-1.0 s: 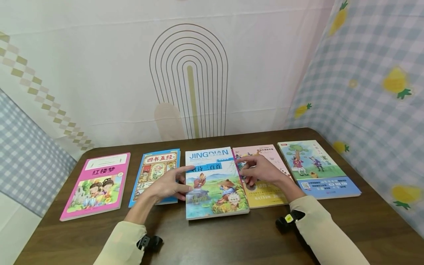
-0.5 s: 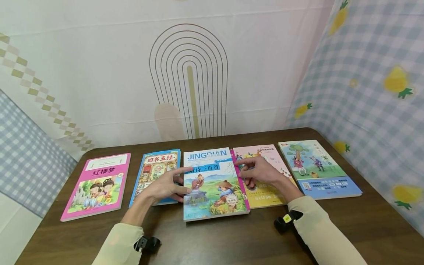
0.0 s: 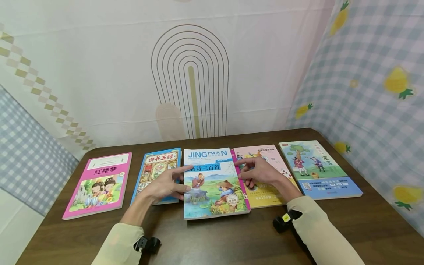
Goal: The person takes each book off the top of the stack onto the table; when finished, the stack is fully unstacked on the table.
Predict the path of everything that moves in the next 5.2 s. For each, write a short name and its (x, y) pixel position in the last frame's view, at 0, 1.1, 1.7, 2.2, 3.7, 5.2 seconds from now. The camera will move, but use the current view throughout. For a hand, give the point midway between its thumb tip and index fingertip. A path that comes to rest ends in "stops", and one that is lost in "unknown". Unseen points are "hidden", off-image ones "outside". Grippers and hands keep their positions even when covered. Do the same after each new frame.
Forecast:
white and blue JINGDIAN Tang poetry book: (213, 183) (203, 178) (182, 179) (154, 188) (84, 249) outside
left hand: (194, 176) (183, 169) (163, 170) (134, 177) (55, 249) outside

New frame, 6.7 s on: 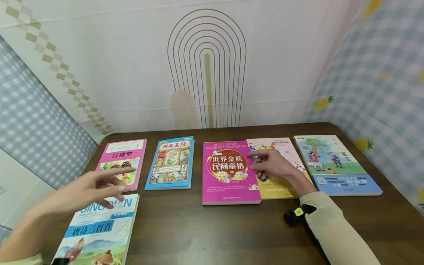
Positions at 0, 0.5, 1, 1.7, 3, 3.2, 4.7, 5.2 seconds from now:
magenta folk fairy tale book: (229, 171) (229, 171) (229, 171) (229, 171) (227, 172) (227, 172) (217, 168) (204, 163)
left hand: (131, 178) (176, 168) (199, 166) (213, 166) (213, 165) (213, 165) (202, 157) (187, 155)

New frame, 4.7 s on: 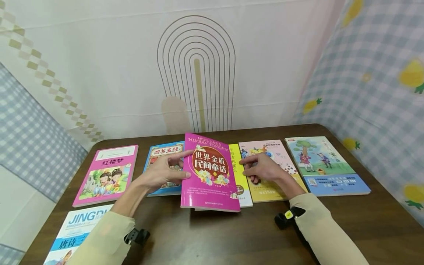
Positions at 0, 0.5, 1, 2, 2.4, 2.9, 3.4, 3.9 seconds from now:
magenta folk fairy tale book: (209, 172) (195, 168) (171, 188) (158, 242) (161, 244) (160, 243) (156, 242) hidden
left hand: (194, 162) (178, 160) (147, 180) (131, 240) stops

